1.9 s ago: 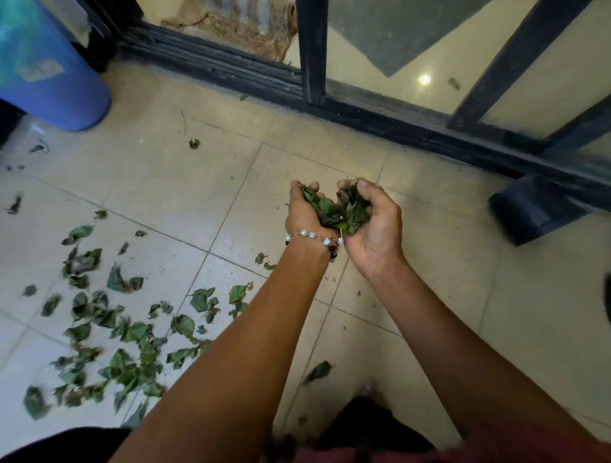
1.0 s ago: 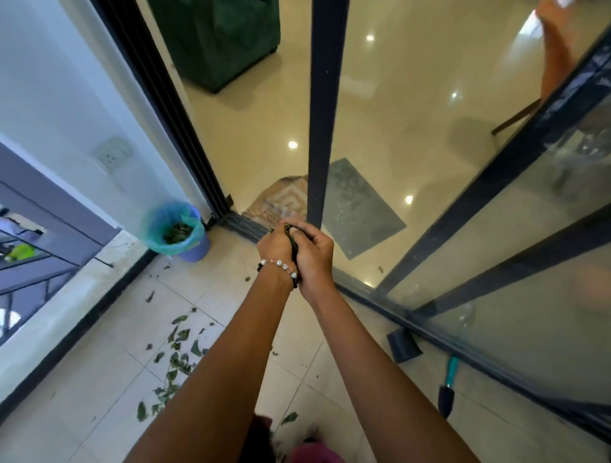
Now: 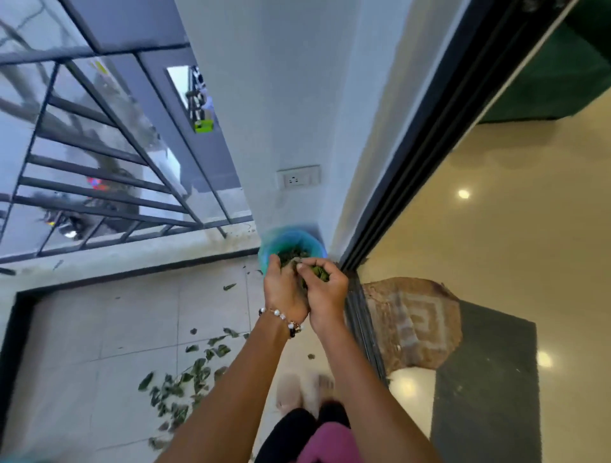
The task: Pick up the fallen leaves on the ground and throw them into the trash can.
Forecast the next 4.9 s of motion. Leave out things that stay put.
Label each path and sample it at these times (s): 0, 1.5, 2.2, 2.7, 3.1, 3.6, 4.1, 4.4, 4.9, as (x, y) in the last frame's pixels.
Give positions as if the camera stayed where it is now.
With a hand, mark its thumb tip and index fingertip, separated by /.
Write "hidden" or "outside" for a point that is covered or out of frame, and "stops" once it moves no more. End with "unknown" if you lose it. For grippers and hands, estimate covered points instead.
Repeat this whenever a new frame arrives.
left hand: (278, 258)/(308, 258) (192, 271)/(212, 269) outside outside outside outside outside outside outside
right hand: (298, 269)/(300, 265) (256, 246)/(254, 250) outside outside outside outside outside outside outside

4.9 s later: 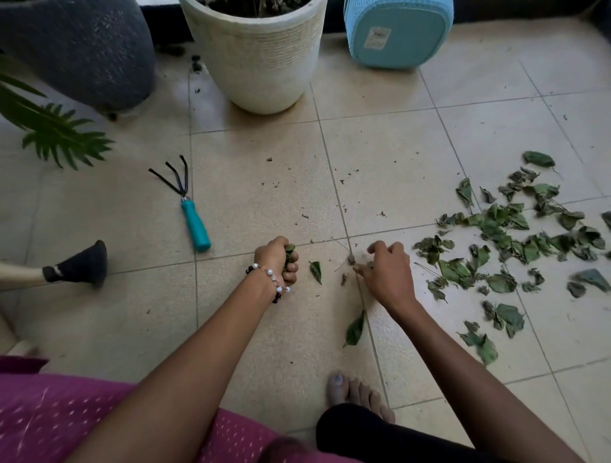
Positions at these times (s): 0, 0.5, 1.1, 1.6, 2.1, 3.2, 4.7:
handful of wilted green leaves: (288, 254) (285, 268) (337, 290) (330, 289) (393, 327) (406, 309) (337, 278)
left hand: (289, 250)/(289, 251) (281, 259)/(287, 264) (335, 266)/(340, 272) (338, 275)/(339, 282) (397, 299)/(406, 311) (417, 287)/(418, 301) (346, 254)/(352, 271)
right hand: (357, 263)/(370, 250) (315, 288)/(302, 265) (338, 290)/(334, 279) (357, 344)/(346, 327) (399, 314)/(402, 309) (447, 325)/(483, 286) (406, 305)/(407, 280)

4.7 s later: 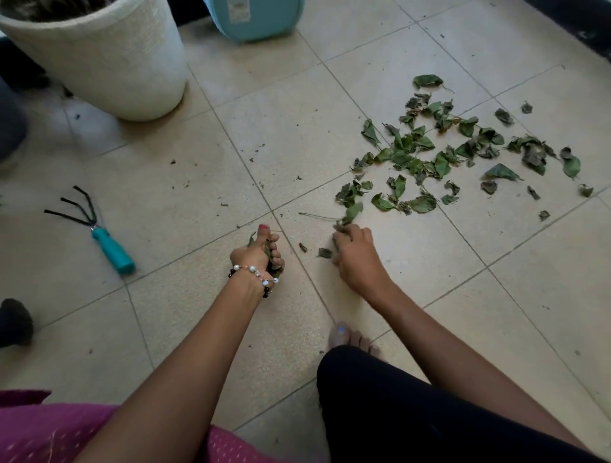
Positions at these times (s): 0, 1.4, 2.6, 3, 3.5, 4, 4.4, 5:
handful of wilted green leaves: (268, 251) (321, 244) (328, 257) (321, 250) (317, 248) (336, 251) (353, 244) (350, 240)
left hand: (268, 225)/(278, 239) (314, 212)/(322, 221) (322, 217)/(335, 228) (319, 228)/(329, 237) (318, 228)/(323, 237) (334, 216)/(345, 238) (353, 192)/(367, 225) (354, 204)/(359, 226)
right hand: (341, 254)/(336, 231) (327, 230)/(310, 227) (346, 257)/(319, 233) (363, 287)/(366, 260) (344, 244)/(345, 216) (364, 237)/(363, 225) (364, 225)/(353, 214) (371, 203)/(374, 188)

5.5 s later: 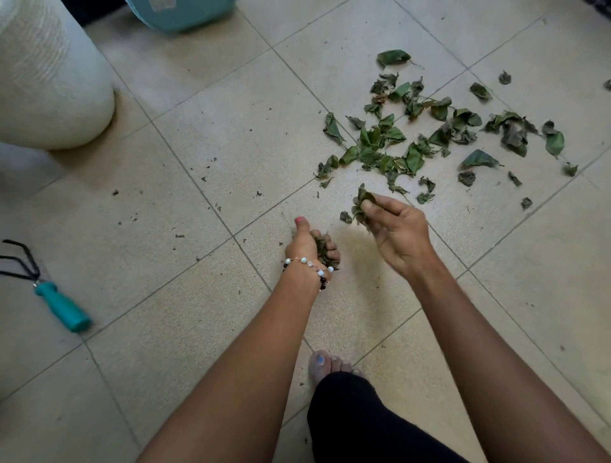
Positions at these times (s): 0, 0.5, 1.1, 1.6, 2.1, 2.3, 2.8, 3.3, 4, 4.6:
handful of wilted green leaves: (323, 250) (503, 186) hidden outside outside outside outside hidden hidden hidden
left hand: (303, 214)/(319, 236) outside unknown
right hand: (363, 210)/(362, 198) outside unknown

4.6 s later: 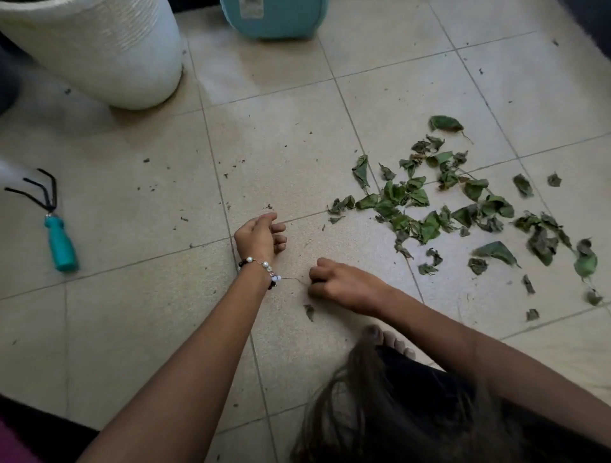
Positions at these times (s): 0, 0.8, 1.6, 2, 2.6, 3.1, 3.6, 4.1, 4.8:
handful of wilted green leaves: hidden (288, 229) (305, 223) (314, 220) (324, 208) (323, 206) (361, 228) (373, 220) (376, 229)
left hand: (275, 219)/(278, 219) (287, 207)/(290, 217) (311, 198)/(308, 204) (314, 198)/(327, 209) (316, 190)/(326, 204) (320, 187)/(326, 201) (366, 207)/(375, 210) (378, 202)/(377, 205) (373, 199)/(388, 219)
right hand: (313, 287)/(312, 287) (310, 318)/(299, 302) (337, 217)/(335, 188) (349, 197)/(347, 189) (352, 166)/(345, 156) (347, 189)/(344, 179) (372, 228)/(358, 206) (418, 203)/(418, 190) (417, 217)/(417, 205)

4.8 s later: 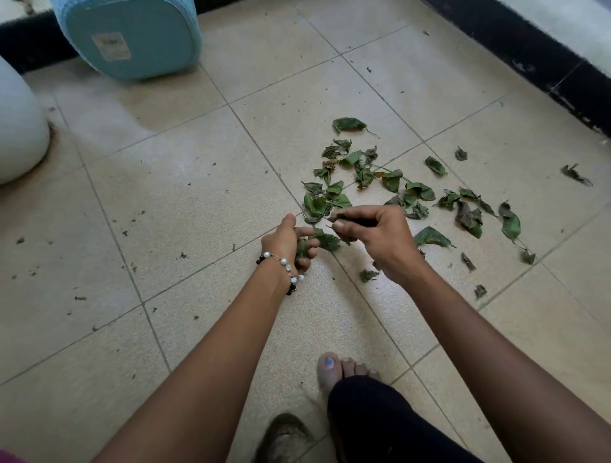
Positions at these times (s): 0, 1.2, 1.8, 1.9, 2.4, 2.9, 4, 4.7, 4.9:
handful of wilted green leaves: (304, 248) (276, 255) (277, 253) (282, 255) (307, 242) (289, 222) (287, 231) (244, 223) (252, 224)
left hand: (292, 217)/(313, 234) (275, 232)/(279, 241) (274, 230)/(282, 242) (276, 232)/(288, 244) (301, 217)/(318, 228) (288, 204)/(292, 213) (283, 196)/(293, 206) (242, 202)/(242, 210) (252, 206)/(251, 211)
right hand: (337, 227)/(334, 214) (317, 261)/(308, 218) (340, 260)/(333, 254) (338, 252)/(330, 242) (310, 251)/(295, 226) (305, 212)/(315, 166) (295, 229)/(277, 209) (278, 212)/(259, 198) (318, 222)/(293, 200)

